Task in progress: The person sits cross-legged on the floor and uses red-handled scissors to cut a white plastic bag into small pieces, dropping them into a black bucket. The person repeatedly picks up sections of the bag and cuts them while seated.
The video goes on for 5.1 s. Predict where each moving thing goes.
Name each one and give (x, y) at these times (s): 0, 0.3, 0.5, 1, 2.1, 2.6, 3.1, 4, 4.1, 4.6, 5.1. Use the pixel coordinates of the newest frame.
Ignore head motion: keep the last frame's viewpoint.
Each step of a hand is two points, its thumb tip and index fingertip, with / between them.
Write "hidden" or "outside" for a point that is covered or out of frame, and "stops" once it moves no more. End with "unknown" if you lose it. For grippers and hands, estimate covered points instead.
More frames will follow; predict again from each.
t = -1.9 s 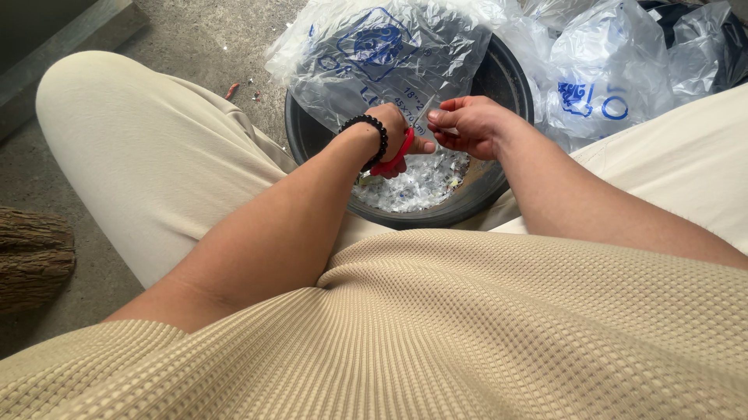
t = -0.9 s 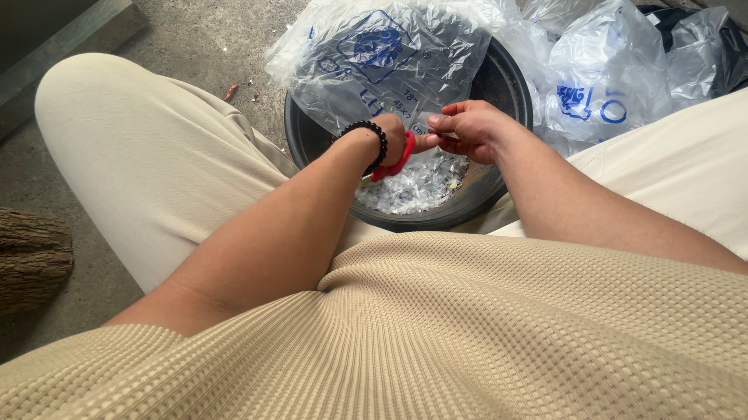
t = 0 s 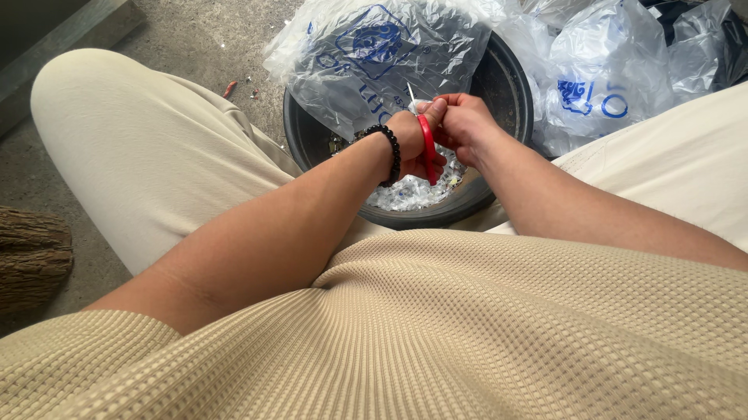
red-handled scissors: (424, 128) (416, 125) (422, 128) (423, 131) (395, 102) (394, 111) (417, 135) (418, 135) (417, 131) (417, 133) (405, 112)
small white plastic scrap: (421, 107) (420, 104) (423, 104) (425, 105) (425, 125) (423, 120) (438, 106) stops
left hand: (441, 98)/(439, 138) (435, 96)/(425, 133) (443, 101)/(427, 142) (448, 113)/(423, 153) (420, 114)/(411, 114) (417, 94)/(411, 126) (447, 131)/(417, 158) (449, 131)/(419, 158) (448, 127)/(419, 152) (448, 136)/(412, 158) (433, 108)/(409, 127)
right hand: (421, 105)/(433, 103) (422, 101)/(435, 100) (422, 100)/(434, 102) (425, 100)/(438, 99) (425, 124)/(431, 122) (430, 114)/(434, 113) (435, 104)/(438, 107) (434, 103)/(436, 105) (435, 103)/(438, 105) (434, 99)/(437, 102) (432, 105)/(440, 96)

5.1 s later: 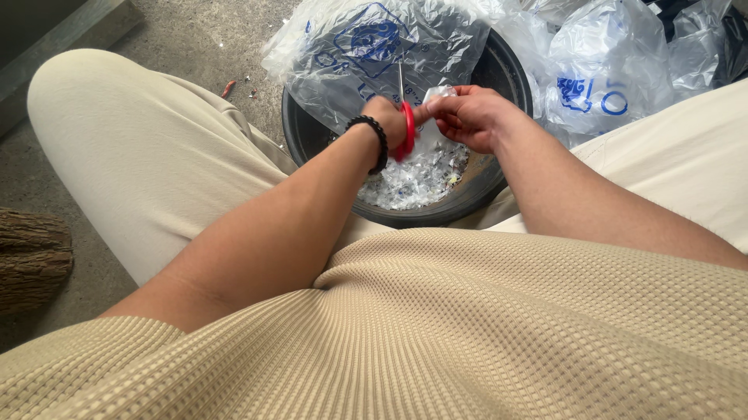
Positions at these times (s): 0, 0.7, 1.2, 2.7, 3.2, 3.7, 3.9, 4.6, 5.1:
red-handled scissors: (406, 112) (394, 100) (421, 136) (399, 100) (418, 128) (415, 132) (418, 139) (407, 112) (396, 112)
small white plastic scrap: (436, 103) (418, 116) (429, 110) (422, 118) (432, 101) (435, 104) (433, 107) (426, 133) (424, 114)
left hand: (434, 107)/(409, 126) (415, 100)/(402, 108) (449, 126)/(425, 154) (419, 115)/(409, 105) (442, 105)/(414, 157) (443, 130)/(415, 155) (449, 137)/(407, 167) (422, 132)/(412, 122) (419, 97)/(409, 122)
right hand: (432, 104)/(441, 96) (419, 115)/(425, 111) (429, 105)/(435, 106) (423, 121)/(432, 107) (439, 100)/(439, 100) (440, 106)/(441, 106) (439, 107)/(446, 103) (428, 138)/(435, 110) (428, 110)/(438, 102)

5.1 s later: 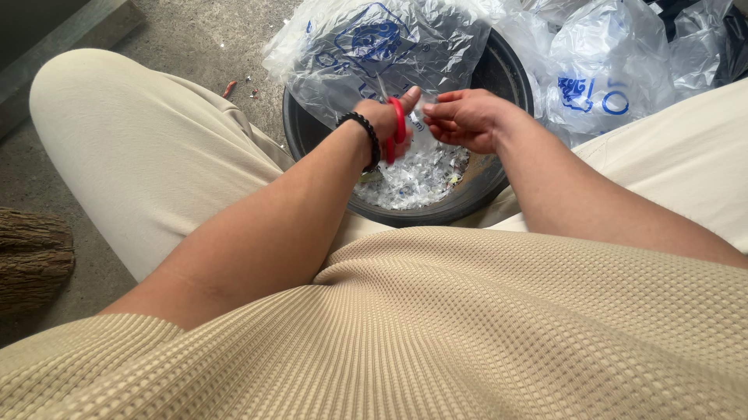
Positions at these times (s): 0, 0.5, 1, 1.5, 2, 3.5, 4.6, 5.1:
red-handled scissors: (395, 111) (412, 133) (411, 134) (401, 117) (394, 102) (416, 143) (390, 104) (413, 145)
small white plastic scrap: (423, 112) (427, 115) (429, 117) (426, 134) (420, 121) (435, 115) (417, 114) (432, 116)
left hand: (418, 95)/(408, 120) (442, 122)/(413, 156) (437, 129)/(410, 151) (423, 131)/(415, 126) (414, 116)/(403, 103) (446, 140)/(409, 166) (413, 110)/(402, 112) (444, 146)/(420, 163)
right hand: (427, 108)/(437, 100) (432, 113)/(452, 102) (433, 118)/(453, 103) (427, 140)/(437, 117) (428, 113)/(433, 112) (438, 112)/(453, 106) (422, 112)/(427, 108) (436, 117)/(447, 106)

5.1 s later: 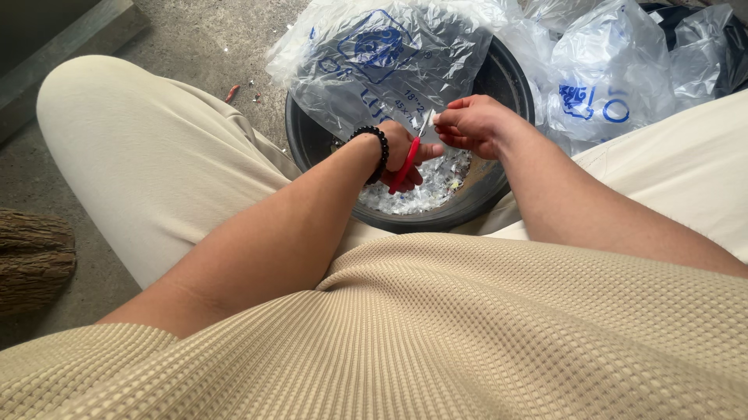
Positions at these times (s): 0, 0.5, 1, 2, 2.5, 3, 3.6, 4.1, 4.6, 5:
red-handled scissors: (414, 147) (410, 150) (407, 145) (317, 106) (302, 105) (357, 126) (392, 151) stops
translucent plastic bag with blue logo: (380, 58) (380, 58) (380, 58) (380, 58) (379, 57) (392, 55) (402, 55) stops
left hand: (444, 148)/(420, 165) (440, 155)/(405, 167) (433, 154)/(406, 164) (324, 107)/(313, 114) (291, 110)/(309, 113) (354, 110)/(361, 132) (414, 135)/(395, 166) (414, 133)/(393, 163) (414, 136)/(394, 164) (414, 129)/(392, 166)
right hand: (437, 119)/(448, 109) (441, 124)/(455, 109) (440, 119)/(458, 109) (401, 158)/(421, 102) (395, 160)/(412, 113) (408, 118)/(406, 133) (408, 131)/(428, 128) (415, 142)/(437, 130) (418, 142)/(443, 130) (418, 145)/(443, 129)

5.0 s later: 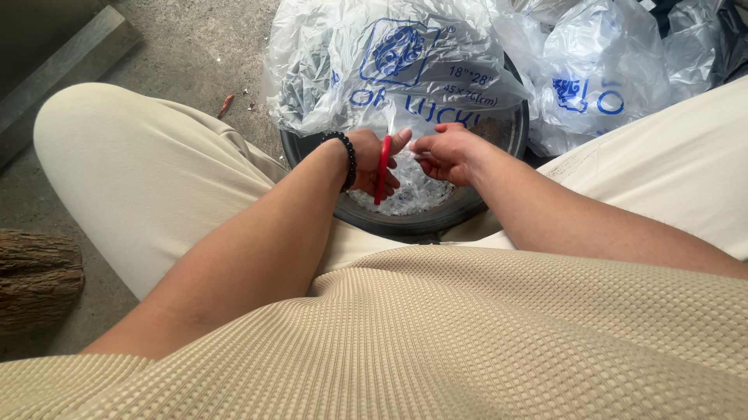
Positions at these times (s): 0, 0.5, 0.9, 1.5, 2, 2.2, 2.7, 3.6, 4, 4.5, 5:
red-handled scissors: (386, 150) (370, 152) (344, 145) (353, 118) (325, 113) (332, 114) (365, 119) (348, 136) (339, 149) (366, 145) (348, 137)
translucent plastic bag with blue logo: (395, 58) (389, 71) (388, 78) (391, 72) (381, 77) (382, 79) (398, 81) (380, 82) (373, 85) (387, 70) (377, 79)
left hand: (408, 133)/(389, 169) (399, 144)/(369, 166) (363, 151)/(355, 165) (366, 139)/(353, 145) (347, 140)/(321, 142) (353, 139)/(326, 140) (388, 143)/(351, 143) (369, 160)/(324, 154) (366, 172)/(324, 173) (388, 181)/(347, 162) (374, 164)/(328, 159)
right hand: (414, 147)/(439, 128) (413, 158)/(419, 160) (409, 170)/(415, 174) (405, 172)/(412, 174) (406, 178)/(412, 177) (406, 178)/(412, 177) (400, 182)/(405, 182) (404, 189)/(406, 190) (401, 194)/(405, 194) (397, 195)/(400, 197) (406, 190)/(412, 191)

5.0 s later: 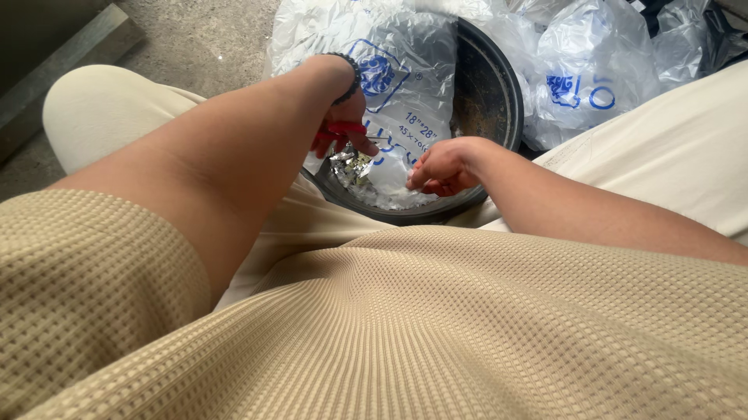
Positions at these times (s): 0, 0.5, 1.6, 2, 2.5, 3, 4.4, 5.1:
red-handled scissors: (349, 132) (355, 137) (374, 149) (366, 141) (371, 124) (377, 99) (372, 90) (383, 89)
translucent plastic bag with blue logo: (379, 76) (380, 71) (368, 67) (349, 69) stops
plastic piece with blue lettering: hidden hidden hidden (393, 171) (386, 169) (392, 154) (395, 148) (400, 150)
left hand: (375, 158)/(329, 154) (366, 161)/(336, 144) (385, 179)/(354, 162) (393, 140)/(358, 158) (392, 119)/(380, 132) (392, 115)/(379, 90) (391, 110)/(380, 84) (407, 107)/(388, 84)
right hand: (406, 184)/(412, 185) (404, 196)/(407, 194) (402, 202)/(396, 195) (407, 180)/(406, 179) (394, 152)/(397, 161) (409, 132)/(402, 127) (413, 117)/(411, 104) (417, 107)/(419, 100)

